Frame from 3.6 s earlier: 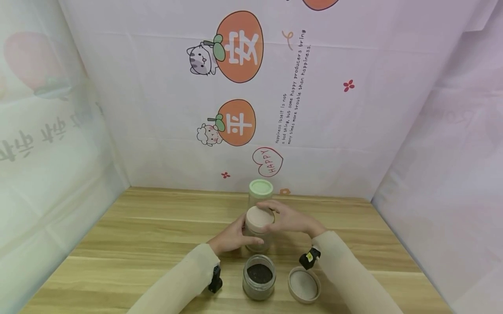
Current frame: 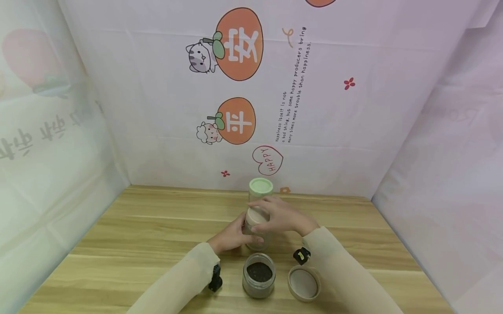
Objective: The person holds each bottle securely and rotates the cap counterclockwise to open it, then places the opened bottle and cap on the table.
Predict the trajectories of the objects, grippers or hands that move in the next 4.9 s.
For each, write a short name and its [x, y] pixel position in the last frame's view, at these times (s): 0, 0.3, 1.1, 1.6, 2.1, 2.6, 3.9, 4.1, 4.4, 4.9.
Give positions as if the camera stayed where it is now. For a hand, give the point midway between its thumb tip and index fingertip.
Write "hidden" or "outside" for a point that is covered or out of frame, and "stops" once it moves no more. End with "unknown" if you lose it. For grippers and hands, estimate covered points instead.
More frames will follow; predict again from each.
beige round jar lid: [259, 216] [259, 214] [266, 208] [277, 207] [291, 212] [291, 223] [294, 241] stops
right hand: [255, 217] [256, 214] [266, 206] [278, 207] [288, 211] [294, 219] [299, 238] stops

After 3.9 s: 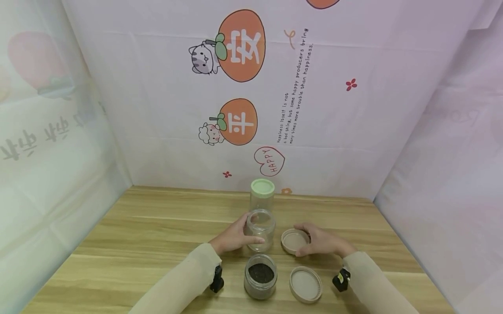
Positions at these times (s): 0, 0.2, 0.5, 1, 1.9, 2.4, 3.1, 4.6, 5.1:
right hand: [301, 239] [301, 240] [302, 241] [302, 240] [302, 236] [302, 235] [303, 233] [283, 190] [269, 185]

